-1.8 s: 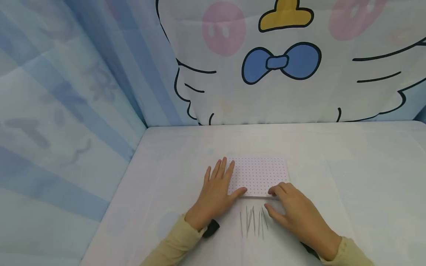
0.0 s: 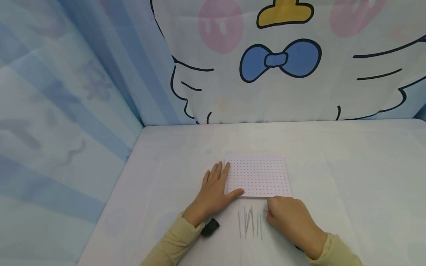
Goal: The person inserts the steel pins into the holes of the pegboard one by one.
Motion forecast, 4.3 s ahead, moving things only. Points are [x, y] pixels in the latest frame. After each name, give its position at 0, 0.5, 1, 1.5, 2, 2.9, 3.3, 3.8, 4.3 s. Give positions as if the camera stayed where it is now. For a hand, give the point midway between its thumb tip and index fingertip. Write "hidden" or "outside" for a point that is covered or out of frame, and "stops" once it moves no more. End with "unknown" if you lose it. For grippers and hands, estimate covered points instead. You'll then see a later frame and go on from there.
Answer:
thin steel pin: [266, 211] [264, 198] [263, 184] [263, 171] [261, 170] stops
right hand: [274, 212] [272, 207] [270, 188] [265, 171] [262, 169] [261, 171] [264, 175] [261, 195] [254, 209]

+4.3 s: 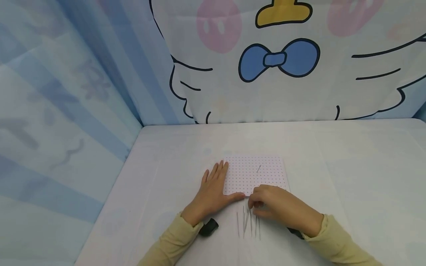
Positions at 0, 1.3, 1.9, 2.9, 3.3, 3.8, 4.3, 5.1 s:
thin steel pin: [251, 222] [247, 213] [243, 205] [264, 169] [263, 166] [262, 169] stops
right hand: [253, 209] [249, 217] [247, 205] [264, 172] [265, 168] [263, 169] stops

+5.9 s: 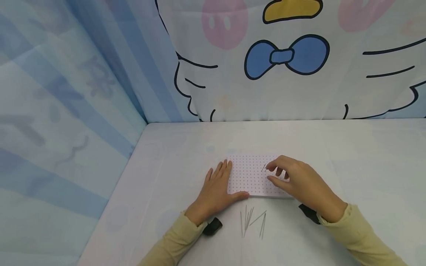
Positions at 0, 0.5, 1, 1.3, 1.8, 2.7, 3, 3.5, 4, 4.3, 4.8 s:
thin steel pin: [258, 219] [258, 219] [258, 219] [254, 220] [254, 222] [250, 204] [254, 197] [265, 179] [271, 169] stops
right hand: [269, 175] [259, 204] [256, 216] [257, 219] [259, 219] [251, 205] [257, 198] [267, 180] [274, 170] stops

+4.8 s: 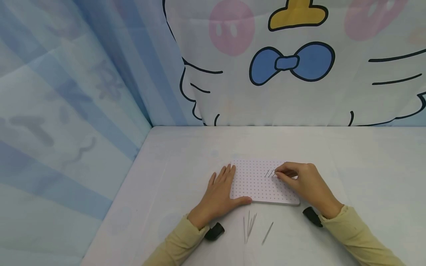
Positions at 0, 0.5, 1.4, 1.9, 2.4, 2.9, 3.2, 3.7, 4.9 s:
right hand: [276, 175] [275, 176] [277, 173] [274, 175] [256, 204] [250, 223] [250, 225] [252, 222] [251, 221]

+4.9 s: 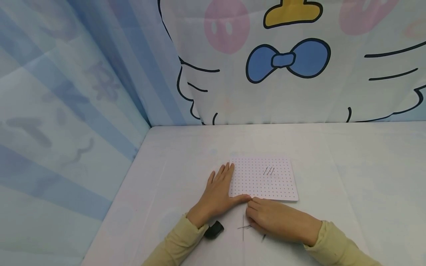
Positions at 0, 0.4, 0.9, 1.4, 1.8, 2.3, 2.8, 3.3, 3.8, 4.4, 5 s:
thin steel pin: hidden [239, 211] [252, 200] [266, 180] [274, 172] stops
right hand: [249, 219] [246, 212] [254, 200] [269, 182] [276, 174] [277, 171] [276, 173] [278, 168] [268, 179] [253, 207] [251, 223]

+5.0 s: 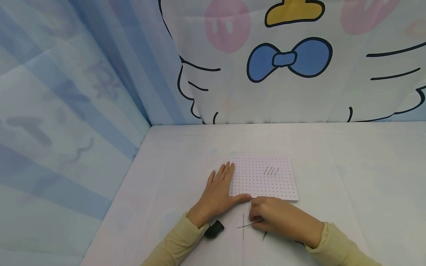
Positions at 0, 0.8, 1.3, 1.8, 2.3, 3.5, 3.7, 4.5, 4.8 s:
thin steel pin: [255, 222] [251, 224] [246, 209] [261, 182] [265, 174] stops
right hand: [252, 223] [253, 221] [249, 208] [262, 184] [267, 176] [266, 176] [268, 178] [256, 200] [253, 214]

